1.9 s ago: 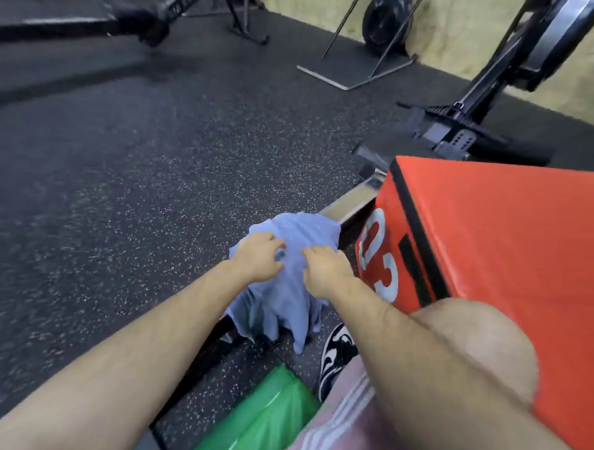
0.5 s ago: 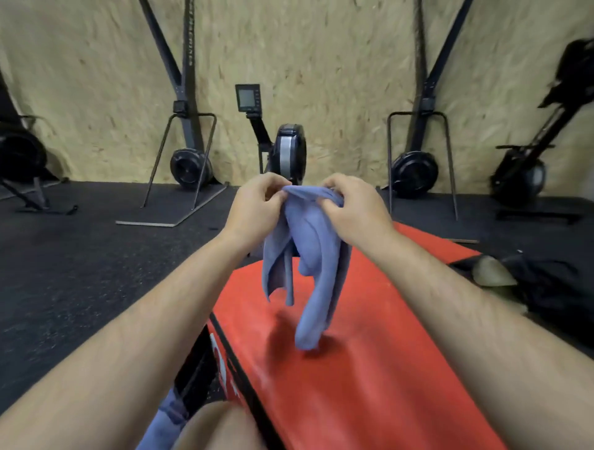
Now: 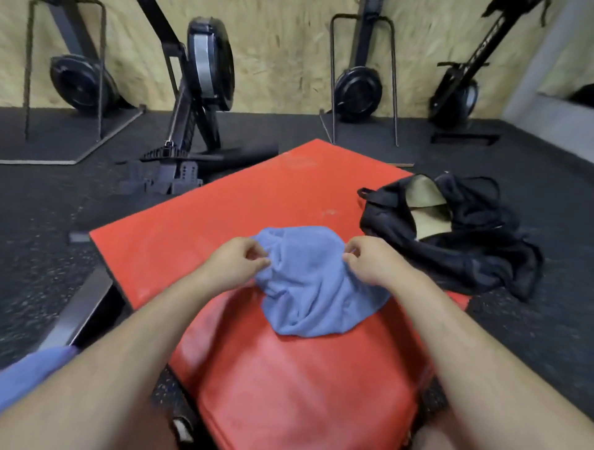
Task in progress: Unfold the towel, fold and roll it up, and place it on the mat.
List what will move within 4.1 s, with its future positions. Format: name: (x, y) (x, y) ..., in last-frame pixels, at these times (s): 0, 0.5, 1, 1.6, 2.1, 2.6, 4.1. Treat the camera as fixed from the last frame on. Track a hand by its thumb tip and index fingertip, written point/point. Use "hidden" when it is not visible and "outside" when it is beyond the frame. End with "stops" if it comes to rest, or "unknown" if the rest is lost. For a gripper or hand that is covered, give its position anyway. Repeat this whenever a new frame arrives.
blue microfiber towel: (311, 278) (314, 278) (306, 249) (310, 265) (297, 165) (301, 201) (267, 133)
left hand: (266, 260)/(262, 261) (266, 259)/(262, 260) (238, 200)/(232, 199) (231, 213)/(234, 206) (173, 25)/outside (111, 24)/outside (180, 103)/(187, 103)
right hand: (346, 255)/(344, 258) (339, 249)/(345, 256) (355, 194)/(358, 210) (369, 222)/(357, 220) (422, 21)/(410, 20) outside/(441, 2) (367, 125)/(351, 117)

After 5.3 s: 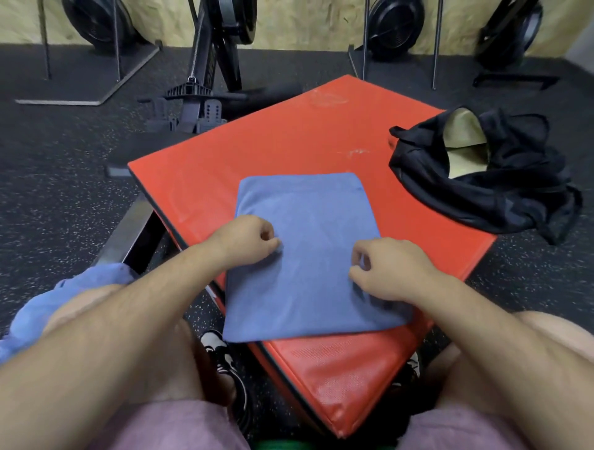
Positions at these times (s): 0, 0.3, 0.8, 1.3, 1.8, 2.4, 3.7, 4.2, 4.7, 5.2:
blue microfiber towel: (311, 255) (314, 258) (314, 262) (308, 244) (306, 245) (308, 219) (308, 39) (304, 189) (310, 218) (312, 211)
left hand: (275, 240)/(262, 248) (278, 201)/(276, 189) (258, 195)/(251, 191) (251, 172)/(246, 174) (252, 179)/(247, 179) (249, 152)/(238, 152) outside (228, 199)/(223, 197) (245, 184)/(243, 185) (261, 174)/(260, 177)
right hand: (355, 268)/(360, 264) (354, 200)/(342, 193) (347, 195)/(354, 192) (348, 169)/(355, 176) (348, 172)/(352, 174) (370, 143)/(371, 142) outside (379, 203)/(380, 200) (379, 195)/(381, 195) (372, 185)/(373, 188)

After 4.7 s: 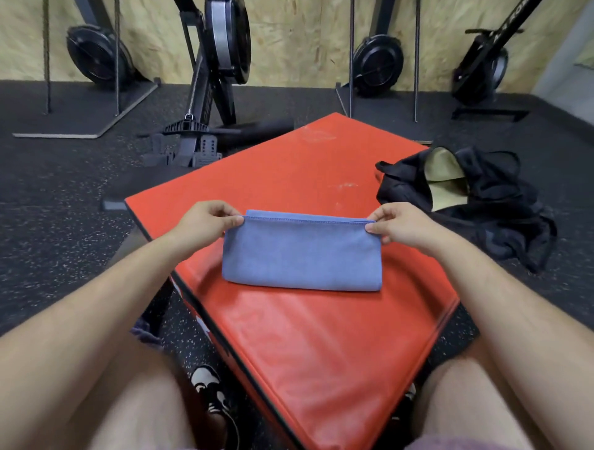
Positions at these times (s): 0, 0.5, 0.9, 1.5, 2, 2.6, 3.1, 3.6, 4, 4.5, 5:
blue microfiber towel: (303, 251) (305, 243) (306, 240) (301, 242) (305, 238) (304, 253) (304, 251) (304, 247) stops
left hand: (240, 220)/(238, 221) (255, 208)/(254, 211) (279, 210)/(277, 206) (269, 222)/(266, 207) (288, 229)/(291, 228) (302, 303)/(301, 293) (285, 302)/(285, 295) (287, 293)/(284, 286) (295, 303)/(300, 288) (273, 284)/(283, 277) (279, 297)/(280, 283)
right hand: (368, 229)/(369, 228) (361, 218)/(362, 220) (335, 219)/(336, 204) (338, 230)/(349, 215) (305, 246)/(310, 246) (327, 295)/(325, 293) (329, 318)/(325, 302) (345, 302)/(325, 288) (342, 290)/(327, 286) (345, 282)/(337, 283) (345, 294)/(340, 286)

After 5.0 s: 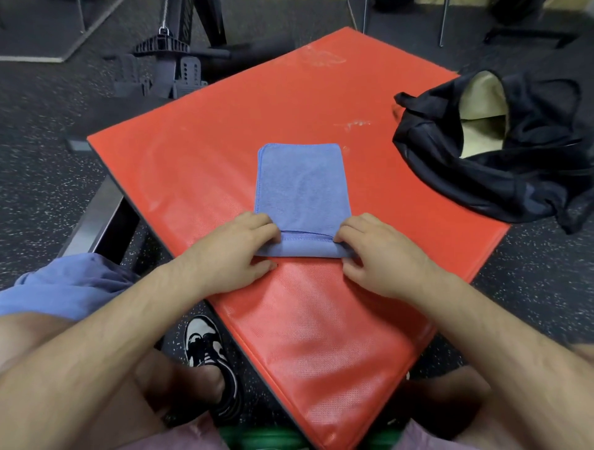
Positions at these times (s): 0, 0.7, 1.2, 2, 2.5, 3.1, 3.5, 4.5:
blue microfiber towel: (302, 202) (301, 208) (303, 222) (304, 216) (308, 224) (311, 232) (317, 220) (306, 130)
left hand: (272, 261)/(273, 245) (267, 234)/(271, 234) (267, 249)/(271, 237) (269, 239)/(272, 219) (279, 235)/(291, 222) (295, 238)/(303, 213) (303, 235)/(314, 207) (276, 147)/(266, 94)
right hand: (350, 260)/(344, 250) (349, 236)/(343, 235) (339, 255)/(340, 249) (340, 247)/(329, 223) (342, 231)/(327, 211) (336, 240)/(328, 226) (339, 217)/(326, 191) (332, 138)/(342, 101)

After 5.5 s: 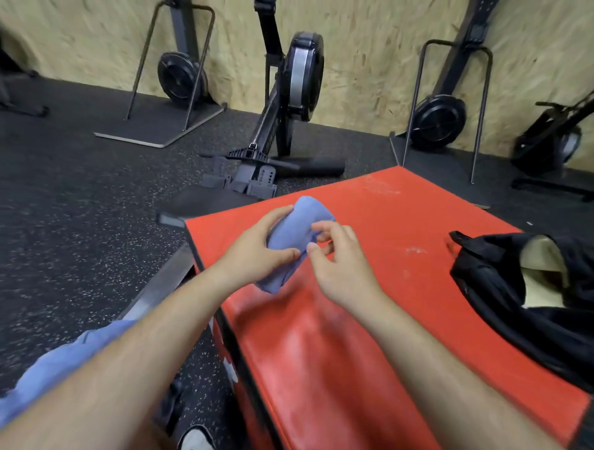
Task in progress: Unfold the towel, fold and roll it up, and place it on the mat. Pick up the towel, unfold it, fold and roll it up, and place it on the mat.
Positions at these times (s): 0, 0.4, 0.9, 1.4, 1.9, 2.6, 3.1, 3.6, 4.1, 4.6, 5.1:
blue microfiber towel: (295, 239) (250, 230) (234, 249) (231, 252) (237, 251) stops
blue microfiber towel: hidden hidden hidden hidden (110, 406) (110, 406) (110, 406) (86, 423) (82, 391) (119, 312) (281, 239)
left hand: (300, 252)/(295, 206) (235, 244)/(238, 209) (226, 264)/(225, 231) (213, 261)/(209, 231) (100, 337)/(106, 307) (39, 384)/(32, 388) outside/(14, 419) (3, 398)/(10, 403) (15, 362)/(4, 364) (53, 303)/(18, 283) (204, 192)/(204, 187)
right hand: (314, 246)/(312, 226) (244, 228)/(249, 213) (228, 252)/(237, 231) (223, 242)/(229, 225) (111, 324)/(121, 307) (66, 381)/(73, 368) (63, 391)/(61, 384) (25, 417)/(49, 399) (51, 329)/(51, 330) (68, 251)/(92, 263) (349, 157)/(354, 172)

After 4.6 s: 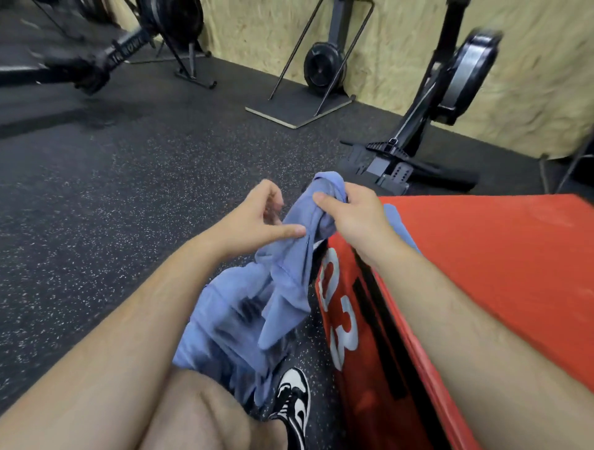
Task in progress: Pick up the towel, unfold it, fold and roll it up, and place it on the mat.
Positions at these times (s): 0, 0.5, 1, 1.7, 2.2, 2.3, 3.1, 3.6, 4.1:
blue microfiber towel: (295, 255) (474, 236) (515, 356) (514, 347) (545, 330) (568, 311) outside outside (528, 313)
left hand: (303, 231)/(279, 209) (479, 172)/(488, 168) (520, 250)/(512, 252) (509, 229)/(518, 221) (566, 208)/(575, 199) outside outside outside (490, 311)/(495, 314)
right hand: (317, 195)/(326, 209) outside outside outside outside outside outside outside outside

